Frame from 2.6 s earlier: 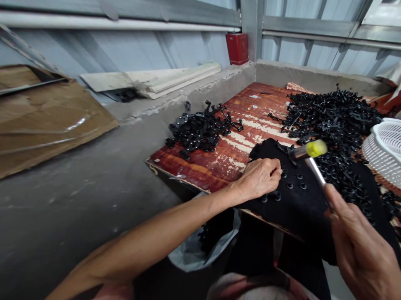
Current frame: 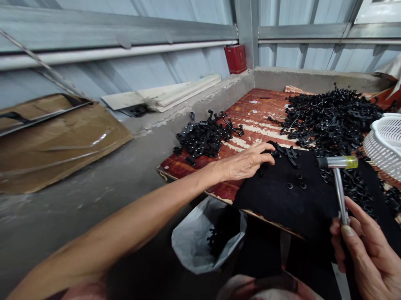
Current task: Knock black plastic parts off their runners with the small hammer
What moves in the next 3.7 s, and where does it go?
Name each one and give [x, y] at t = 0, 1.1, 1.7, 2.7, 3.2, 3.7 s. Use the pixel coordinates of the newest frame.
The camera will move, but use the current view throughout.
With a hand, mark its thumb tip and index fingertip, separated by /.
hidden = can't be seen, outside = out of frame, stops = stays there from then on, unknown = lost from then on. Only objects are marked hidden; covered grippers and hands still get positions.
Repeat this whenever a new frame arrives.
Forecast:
small hammer with yellow tip: [340, 190] [342, 188] [342, 189] [343, 190] [323, 191] [334, 191]
left hand: [258, 163]/[272, 169] [273, 165]/[274, 169] [282, 177]/[279, 181] [283, 182]/[281, 186] stops
right hand: [344, 225]/[346, 199] [347, 223]/[347, 199] [346, 226]/[347, 199] [347, 223]/[348, 199] [337, 237]/[335, 204] [342, 248]/[337, 212]

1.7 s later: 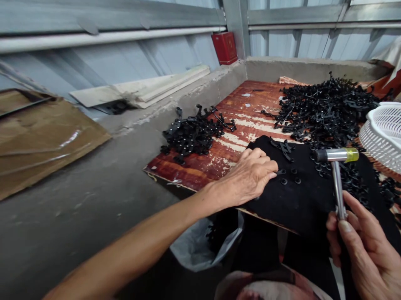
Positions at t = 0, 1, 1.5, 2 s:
small hammer with yellow tip: [338, 183] [339, 185] [318, 186] [330, 186]
right hand: [341, 222]/[343, 194] [343, 219]/[343, 194] [332, 234]/[331, 200] [337, 244]/[332, 208]

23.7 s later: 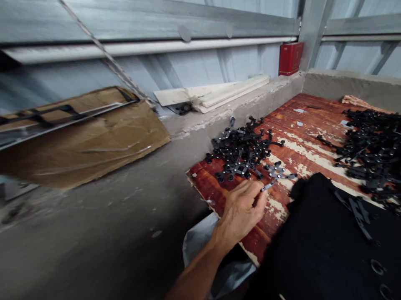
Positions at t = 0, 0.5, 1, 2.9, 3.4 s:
black plastic runner: [355, 210] [355, 210] [355, 210] [342, 217] [343, 225]
left hand: [261, 190]/[263, 196] [262, 186]/[258, 180] [309, 213]/[312, 212] [324, 233]/[327, 235] [324, 244]/[330, 249]

